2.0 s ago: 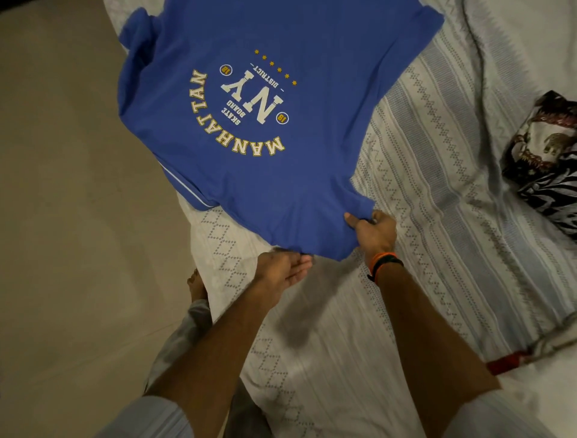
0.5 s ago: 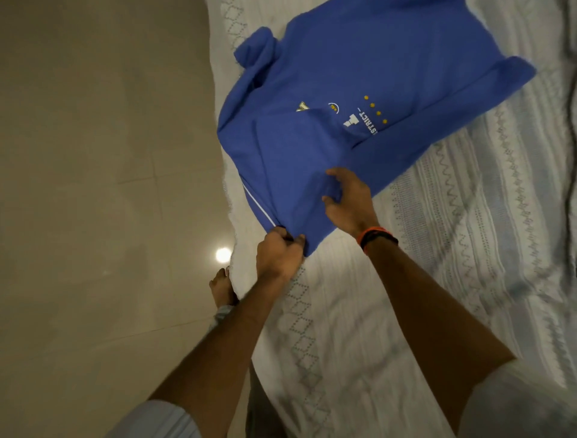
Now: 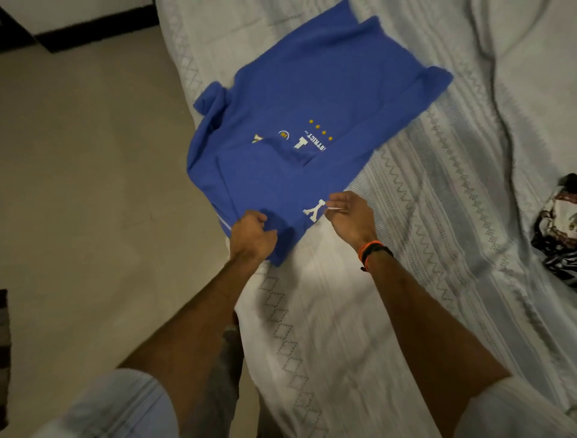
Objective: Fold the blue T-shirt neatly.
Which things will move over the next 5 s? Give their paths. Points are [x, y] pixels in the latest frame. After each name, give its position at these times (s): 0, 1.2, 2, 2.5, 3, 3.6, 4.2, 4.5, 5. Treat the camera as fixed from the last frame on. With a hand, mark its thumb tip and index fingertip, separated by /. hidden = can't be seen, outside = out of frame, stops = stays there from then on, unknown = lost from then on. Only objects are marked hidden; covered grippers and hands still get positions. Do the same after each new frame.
blue polo T-shirt: [311, 126] [308, 124] [317, 128] [317, 126] [323, 116] [315, 128] [308, 127] stops
left hand: [274, 227]/[263, 217] [339, 141]/[332, 134] [420, 92]/[406, 98] [415, 65]/[414, 62] [418, 59]/[418, 46] [400, 92]/[410, 71] [345, 105]/[347, 91] [287, 124]/[284, 114] [185, 107]/[184, 114]
right hand: [330, 210]/[332, 202] [341, 161]/[371, 149] [420, 114]/[433, 109] [437, 76]/[438, 79] [446, 76]/[445, 76] [405, 98]/[430, 90] [372, 128]/[386, 120] [326, 141]/[331, 134] [234, 99]/[233, 98]

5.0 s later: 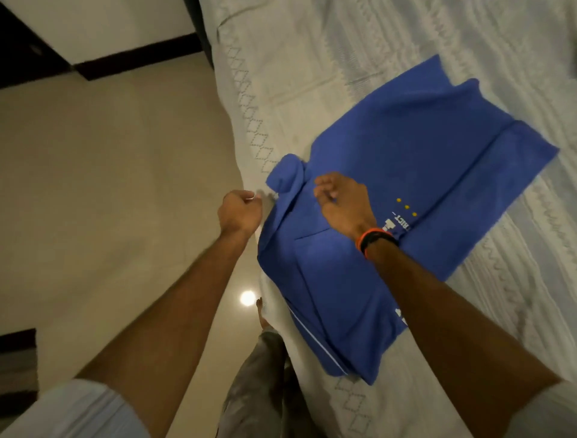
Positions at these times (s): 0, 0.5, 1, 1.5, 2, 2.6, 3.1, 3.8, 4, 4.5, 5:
blue polo T-shirt: [392, 208] [386, 191] [372, 201] [371, 205] [376, 205] [397, 206] [402, 215] [402, 217] [402, 215] [402, 219] [396, 216]
left hand: [260, 191]/[256, 196] [234, 157]/[256, 171] [237, 175]/[236, 156] [231, 183]/[236, 161] [241, 159]/[238, 157] [326, 275]/[331, 266] [266, 245]/[270, 258] [271, 269]/[254, 259] [302, 262]/[290, 235] [317, 275]/[302, 235] [355, 186]/[359, 168]
right hand: [320, 187]/[316, 182] [251, 153]/[250, 143] [265, 172]/[272, 163] [272, 162]/[282, 142] [284, 143]/[280, 131] [381, 240]/[365, 230] [337, 269]/[366, 268] [368, 304]/[381, 296] [348, 293]/[372, 254] [348, 297]/[382, 266] [378, 235]/[389, 230]

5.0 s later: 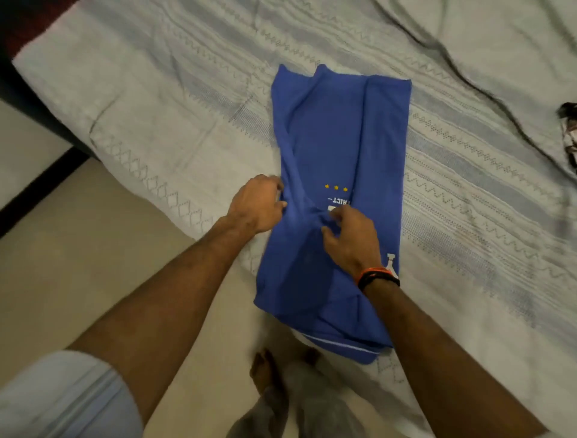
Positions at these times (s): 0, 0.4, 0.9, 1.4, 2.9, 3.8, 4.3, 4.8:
blue polo T-shirt: [334, 199] [340, 185] [336, 182] [343, 194] [337, 183] [338, 187] [341, 182] [346, 181]
left hand: [283, 199]/[278, 183] [269, 148]/[286, 140] [279, 127]/[285, 125] [337, 125]/[341, 121] [307, 86]/[308, 72] [335, 80]/[335, 63] [328, 77]/[332, 74] [334, 108]/[341, 86]
right hand: [325, 226]/[331, 216] [292, 192]/[309, 188] [294, 196]/[309, 196] [319, 200]/[331, 206] [319, 114]/[331, 115] [338, 117]/[345, 129] [342, 118]/[356, 127] [320, 130]/[346, 122]

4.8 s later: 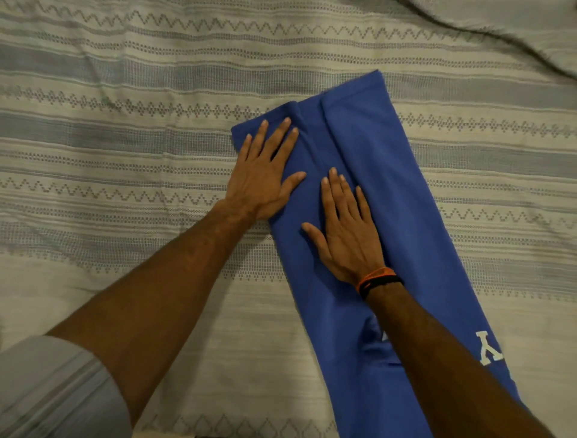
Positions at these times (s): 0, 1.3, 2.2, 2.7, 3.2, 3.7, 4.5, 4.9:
blue polo T-shirt: [383, 275] [394, 305] [408, 352] [412, 355] [411, 356] [410, 353] [405, 345] [422, 365]
left hand: [303, 171]/[291, 129] [283, 164]/[269, 146] [343, 372]/[335, 353] [382, 334]/[365, 324] [386, 325]/[343, 285] [377, 282]/[333, 247] [305, 260]/[265, 253] [322, 297]/[317, 299]
right hand: [306, 218]/[328, 180] [423, 119]/[422, 104] [476, 317]/[466, 297] [440, 315]/[427, 296] [420, 314]/[417, 258] [384, 267]/[384, 221] [416, 220]/[422, 195] [468, 249]/[480, 234]

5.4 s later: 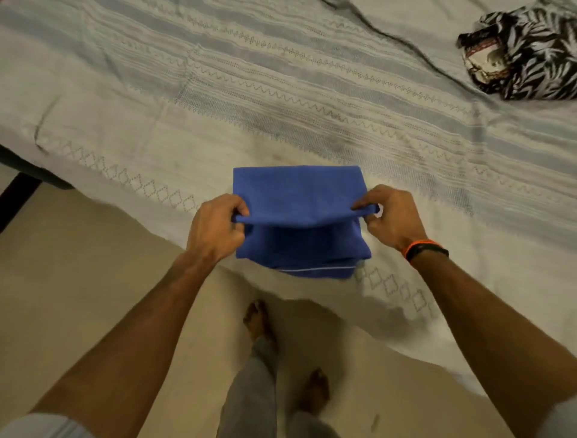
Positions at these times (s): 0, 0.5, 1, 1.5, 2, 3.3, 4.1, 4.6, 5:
blue polo T-shirt: [302, 219] [300, 234] [297, 228] [298, 226] [299, 227] [308, 202] [305, 203] [317, 200] [438, 232]
left hand: [234, 221]/[244, 215] [244, 274]/[249, 263] [291, 223]/[269, 187] [288, 224]/[267, 191] [267, 214]/[234, 201] [249, 208]/[249, 193] [272, 196]/[258, 199] [280, 188]/[271, 174] [378, 210]/[374, 188]
right hand: [371, 215]/[354, 204] [354, 270]/[349, 257] [298, 219]/[316, 184] [298, 221]/[321, 185] [328, 213]/[361, 198] [381, 221]/[375, 209] [343, 199]/[363, 200] [361, 196]/[364, 189] [496, 236]/[498, 227]

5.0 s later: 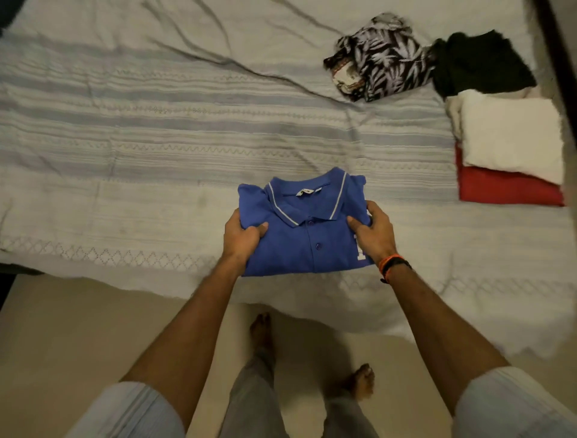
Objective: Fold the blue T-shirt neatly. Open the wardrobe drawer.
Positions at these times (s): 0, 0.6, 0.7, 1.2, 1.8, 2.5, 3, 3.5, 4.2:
blue polo T-shirt: [307, 228] [530, 237] [546, 225] [569, 173] [536, 163] [513, 171] [532, 170] [532, 170] hidden
left hand: [261, 225]/[254, 210] [474, 227]/[461, 208] [492, 215]/[482, 197] [527, 166]/[511, 152] [527, 171]/[499, 139] [516, 193]/[488, 153] [576, 170]/[537, 144] outside outside
right hand: [347, 219]/[346, 212] outside outside outside [560, 171]/[569, 151] [528, 175]/[526, 154] outside outside outside

